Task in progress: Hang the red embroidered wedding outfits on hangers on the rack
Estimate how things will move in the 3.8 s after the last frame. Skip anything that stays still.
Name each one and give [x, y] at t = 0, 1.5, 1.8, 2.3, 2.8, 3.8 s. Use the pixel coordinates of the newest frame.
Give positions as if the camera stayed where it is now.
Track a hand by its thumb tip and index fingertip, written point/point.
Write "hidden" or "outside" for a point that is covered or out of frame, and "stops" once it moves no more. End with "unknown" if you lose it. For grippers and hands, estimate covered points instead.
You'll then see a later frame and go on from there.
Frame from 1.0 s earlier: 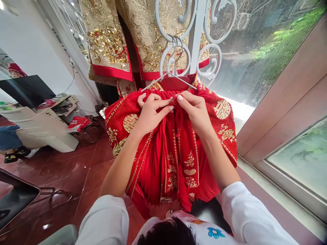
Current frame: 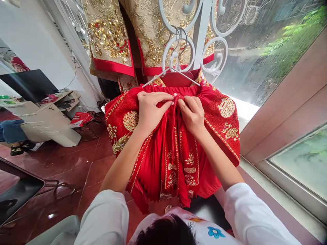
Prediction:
left hand: [172, 100]/[174, 100] [154, 105]/[159, 105] [156, 113]/[162, 107] [176, 128]/[173, 121] [163, 130]/[164, 126] [170, 136]/[171, 133]
right hand: [180, 106]/[174, 101] [201, 104]/[202, 114] [202, 110]/[200, 118] [199, 125]/[192, 127] [180, 132]/[179, 128] [176, 137]/[177, 145]

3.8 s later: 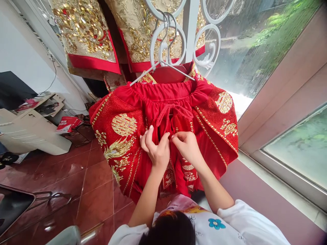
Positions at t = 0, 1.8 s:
red embroidered pleated skirt: [169, 133] [169, 146]
left hand: [166, 137]/[167, 134] [96, 128]/[67, 109]
right hand: [172, 137]/[174, 146] [255, 81]/[248, 84]

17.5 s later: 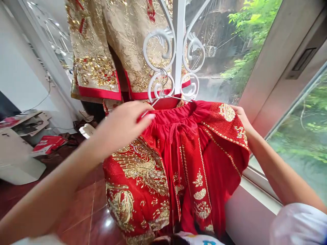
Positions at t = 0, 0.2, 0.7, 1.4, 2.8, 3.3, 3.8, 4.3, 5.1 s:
red embroidered pleated skirt: [197, 167] [193, 167] [180, 170] [171, 187] [158, 166] [181, 229] stops
red jacket with gold phoenix embroidery: [141, 174] [137, 175] [133, 151] [153, 147] [169, 150] [165, 150] [167, 155] [169, 158] [164, 162]
left hand: [146, 115]/[148, 113] [201, 118]/[200, 103] [188, 127]/[186, 113] [188, 133]/[187, 105] [180, 139]/[188, 134] [114, 128]/[111, 115] [116, 124]/[116, 136] [120, 146]/[99, 129] [96, 203]/[86, 198]
right hand: [218, 114]/[219, 114] [221, 117]/[222, 116] [237, 65]/[234, 69] [212, 161]/[205, 151] [225, 137]/[223, 142] [199, 122]/[196, 112] [194, 110]/[193, 122] [190, 124]/[190, 112] [158, 133]/[166, 137]

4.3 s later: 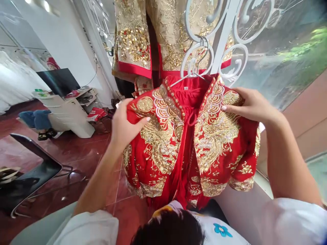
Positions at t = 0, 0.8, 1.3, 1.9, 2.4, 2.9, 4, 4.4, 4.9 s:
red jacket with gold phoenix embroidery: [190, 140] [184, 142] [185, 134] [185, 136] [181, 136] [180, 130] [181, 129] [180, 132] [180, 135]
left hand: [147, 118]/[133, 100] [126, 159]/[120, 153] [172, 155]/[161, 148] [187, 157]/[187, 158] [178, 157]/[173, 156] [180, 162]/[179, 158] [172, 195]/[171, 201] [175, 195]/[173, 199] [184, 192]/[183, 194]
right hand: [221, 109]/[224, 95] [183, 112]/[191, 118] [205, 144]/[217, 133] [189, 156]/[186, 149] [192, 157]/[193, 148] [180, 154]/[182, 139] [195, 204]/[193, 204] [191, 199]/[193, 200] [191, 196]/[194, 194]

